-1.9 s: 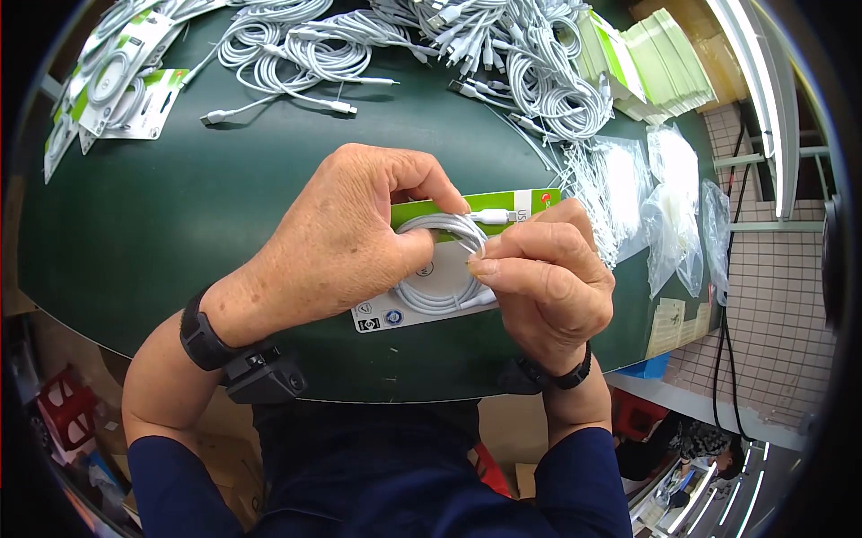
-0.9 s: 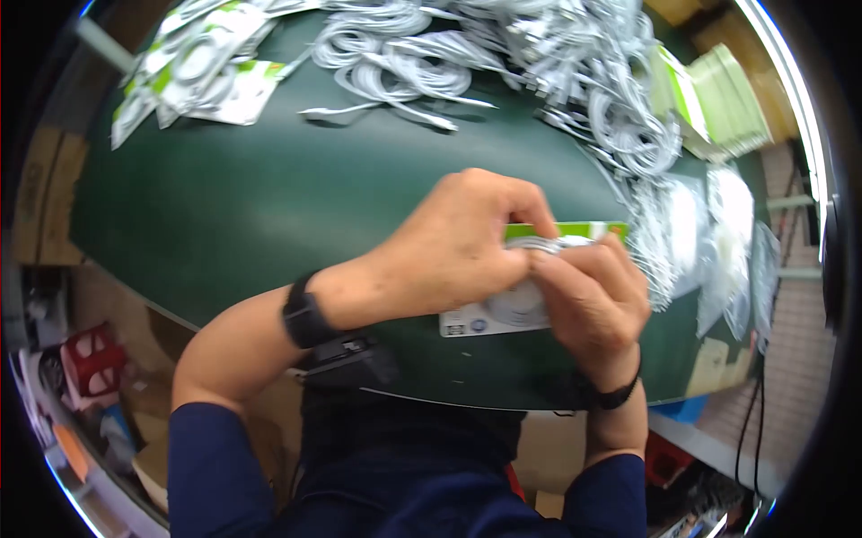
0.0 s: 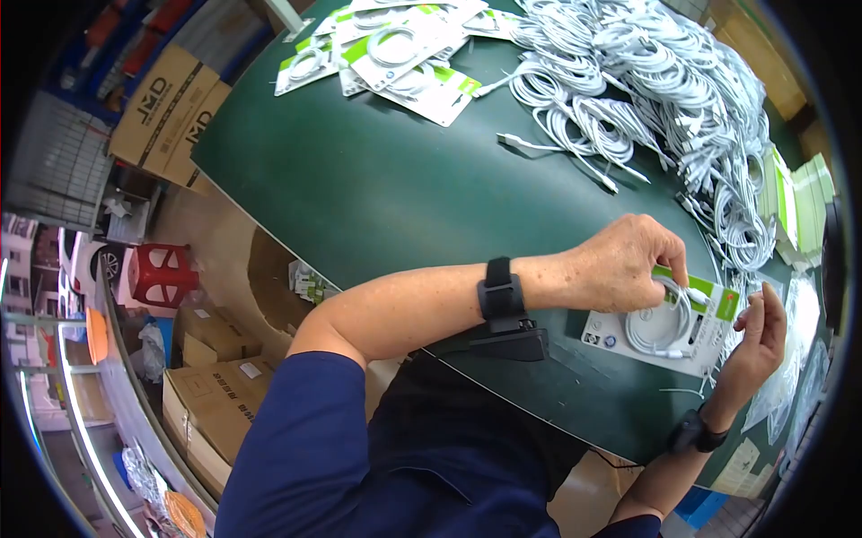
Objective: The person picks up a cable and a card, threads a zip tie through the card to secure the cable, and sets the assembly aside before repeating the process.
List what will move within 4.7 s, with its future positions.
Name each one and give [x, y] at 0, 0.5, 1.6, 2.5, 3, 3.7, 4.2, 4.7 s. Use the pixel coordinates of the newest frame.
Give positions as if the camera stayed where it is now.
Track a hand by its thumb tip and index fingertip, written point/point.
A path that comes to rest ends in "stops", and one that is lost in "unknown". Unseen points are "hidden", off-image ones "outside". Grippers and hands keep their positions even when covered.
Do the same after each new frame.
green and white packaging card: [663, 320] [667, 338] [680, 316] [680, 346] [687, 331] [670, 310] [683, 275] [679, 257]
coiled white USB cable: [660, 319] [662, 334] hidden [671, 347] [672, 327] [657, 307] [654, 274] [656, 264]
white zip tie: [677, 295] hidden hidden [667, 307] [693, 283] [679, 259] hidden hidden
left hand: [650, 287]/[669, 283] [659, 300]/[678, 297] [649, 328]/[674, 333] [653, 344]/[683, 336] [656, 308]/[686, 301] [657, 296]/[677, 282] [659, 258]/[673, 232] [669, 250]/[670, 220]
right hand: [746, 306]/[757, 286] [695, 330]/[684, 310] [684, 304]/[682, 303] [680, 308]/[675, 312] [729, 309]/[736, 299] [682, 308]/[696, 302] [708, 297]/[746, 266] [681, 284]/[684, 268]

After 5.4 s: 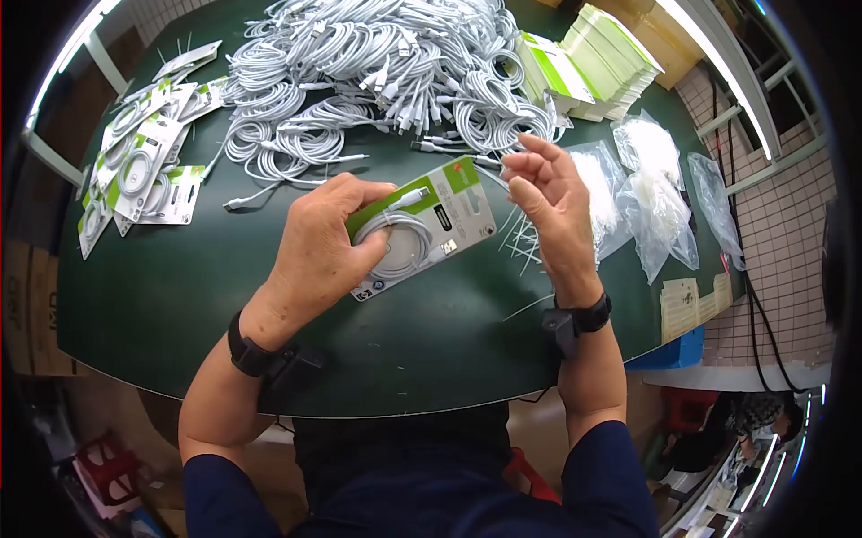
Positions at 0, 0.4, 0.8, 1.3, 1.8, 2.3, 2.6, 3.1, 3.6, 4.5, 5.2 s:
green and white packaging card: [418, 229] [450, 243] [443, 210] [435, 225] [431, 233] [431, 226] [431, 227] [426, 220] [420, 205] [419, 181] [425, 185]
coiled white USB cable: [393, 245] [440, 253] [447, 213] [432, 223] [434, 229] [436, 223] [437, 221] [432, 218] [425, 208] hidden hidden
left hand: [381, 228]/[389, 191] [430, 250]/[458, 202] [424, 197]/[390, 140] [423, 205]/[419, 195] [421, 213]/[424, 201] [416, 200]/[420, 192] [417, 200]/[421, 189] [415, 202]/[417, 186] [400, 183]/[402, 174] [408, 199]/[403, 174] [431, 220]/[402, 192]
right hand: [496, 189]/[506, 146] [446, 257]/[442, 200] [477, 222]/[480, 164] [458, 230]/[461, 177] [459, 233]/[457, 187] [473, 223]/[486, 165] [449, 248]/[442, 208] [434, 256]/[425, 215] [524, 184]/[525, 173] [510, 186]/[516, 182] [545, 168]/[539, 154]

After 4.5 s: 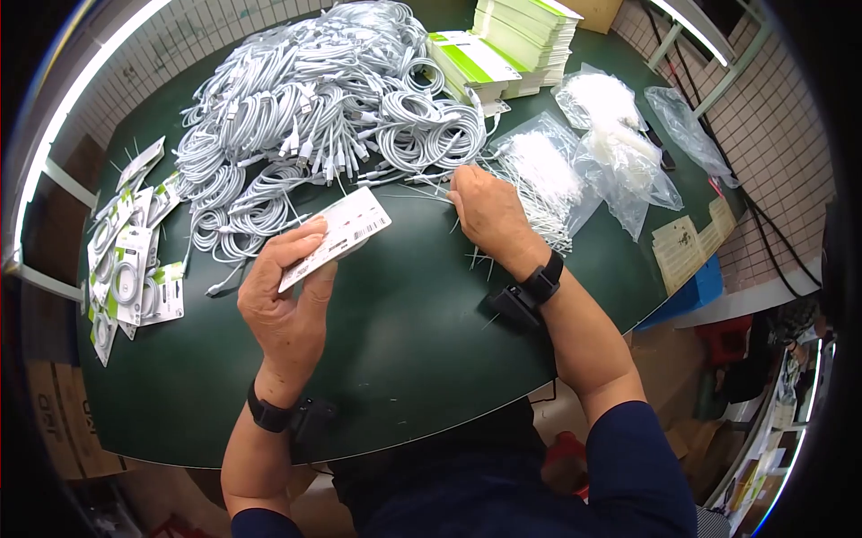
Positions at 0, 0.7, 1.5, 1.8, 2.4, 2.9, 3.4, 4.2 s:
green and white packaging card: [334, 237] [343, 237] [345, 238] [342, 238] [335, 239] [337, 241] [399, 318] [361, 293]
white zip tie: hidden [454, 201] [434, 218] [454, 251] [439, 295] [418, 305] [436, 284] [337, 215]
left hand: [329, 257]/[318, 236] [360, 266]/[324, 251] [367, 272]/[333, 262] [365, 277]/[337, 271] [359, 281]/[339, 275] [366, 285]/[345, 277] [397, 315]/[391, 306] [318, 244]/[337, 244]
right hand: [452, 196]/[456, 190] [476, 167]/[465, 157] [434, 209]/[430, 196] [426, 235]/[423, 230] [402, 299]/[399, 287] [393, 294]/[387, 287] [415, 312]/[402, 300] [393, 296]/[367, 303]

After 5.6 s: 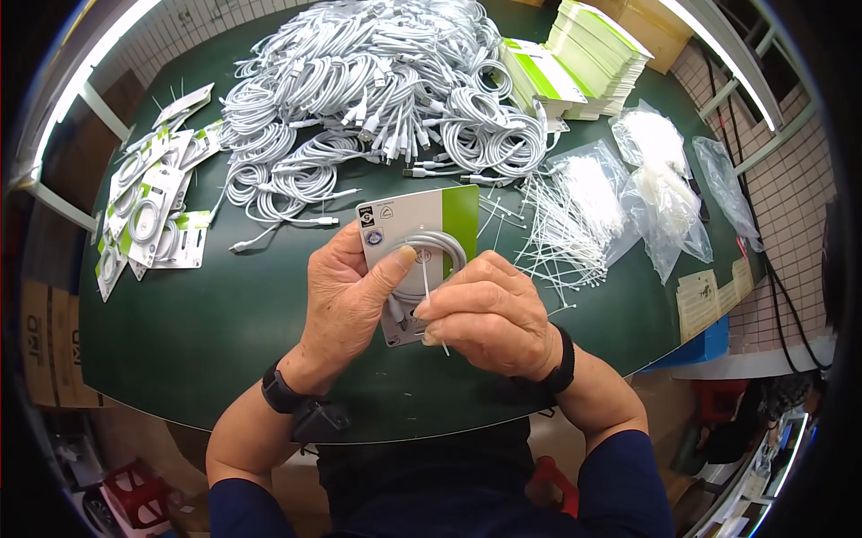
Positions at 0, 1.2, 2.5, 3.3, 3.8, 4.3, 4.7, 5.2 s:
green and white packaging card: [419, 265] [428, 277] [434, 283] stops
coiled white USB cable: [426, 266] [433, 276] [432, 286] stops
white zip tie: [430, 296] [433, 319] [449, 281] [448, 282] [448, 284] [445, 285] stops
left hand: [405, 253]/[410, 221] [415, 255]/[420, 226] [429, 266]/[430, 240] [427, 266]/[431, 242] stops
right hand: [429, 330]/[433, 326] [430, 311]/[434, 311] [459, 275]/[456, 268] [454, 273]/[456, 269] [452, 271]/[461, 269] [452, 272]/[453, 270] [453, 268]/[454, 265] [450, 266]/[444, 263]

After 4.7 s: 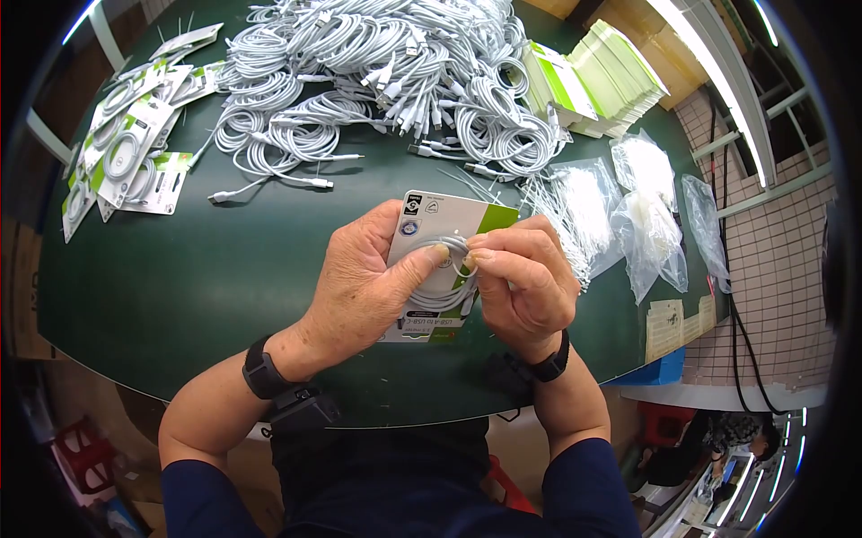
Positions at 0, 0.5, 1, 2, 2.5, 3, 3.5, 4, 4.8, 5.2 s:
green and white packaging card: [444, 266] [446, 268] [434, 271] [455, 295] [431, 295] [405, 253] [438, 220] [435, 215] [450, 213] [430, 230]
coiled white USB cable: [439, 273] [435, 275] [435, 277] [456, 305] [431, 307] [407, 251] [441, 213] [437, 208] [455, 197] [430, 217]
white zip tie: [459, 270] [453, 266] [458, 261] [467, 282] [469, 234] [465, 206] [460, 178] [454, 175] [474, 163] [445, 182]
left hand: [442, 250]/[446, 227] [442, 253]/[444, 229] [443, 251]/[448, 225] [456, 286]/[456, 250] [456, 284]/[437, 253] [413, 208]/[400, 183] [443, 268]/[451, 236] [440, 258]/[430, 235] [422, 205]/[413, 179] [411, 223]/[410, 222]
right hand: [466, 254]/[476, 251] [462, 251]/[464, 247] [466, 252]/[465, 232] [473, 236]/[475, 243] [476, 219]/[489, 219] [441, 243]/[428, 223] [480, 216]/[464, 196] [461, 225]/[465, 203] [484, 213]/[477, 186] [461, 235]/[460, 195]

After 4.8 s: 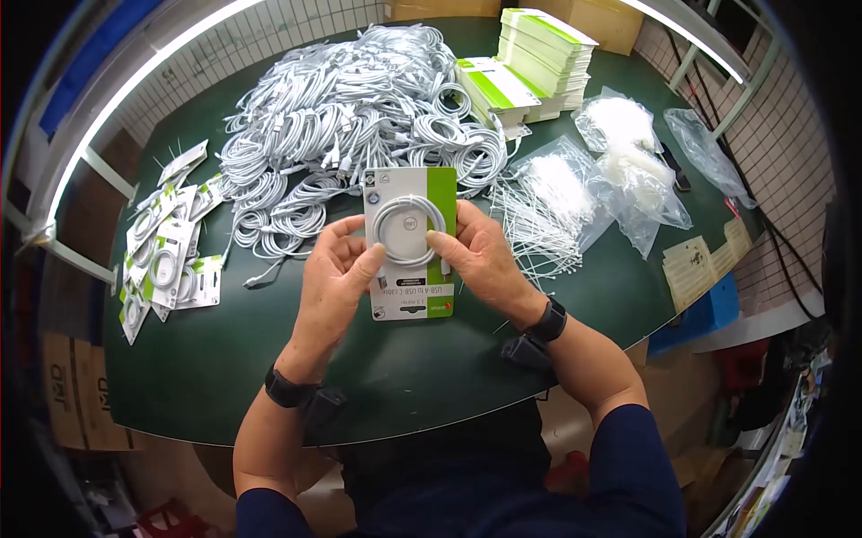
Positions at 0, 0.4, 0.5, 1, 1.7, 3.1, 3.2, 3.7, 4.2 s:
green and white packaging card: [411, 243] [403, 262] [403, 259] [260, 272] [170, 262] stops
coiled white USB cable: [408, 230] [398, 252] [398, 248] [244, 264] [168, 267] stops
white zip tie: [409, 200] [395, 222] [395, 220] hidden hidden hidden hidden hidden hidden
left hand: [377, 246]/[372, 229] [379, 262]/[383, 261] [380, 266]/[383, 264] [231, 280]/[240, 278] [208, 270]/[215, 263] [471, 144]/[472, 129] [482, 112]/[477, 102] [486, 88]/[478, 97] [474, 81]/[463, 97]
right hand: [430, 235]/[423, 215] [420, 258]/[413, 227] [420, 257]/[412, 224] [417, 268]/[408, 244] [414, 277]/[407, 271] [483, 266]/[481, 223] [496, 266]/[495, 227] [554, 201]/[553, 192] [549, 214]/[550, 207]

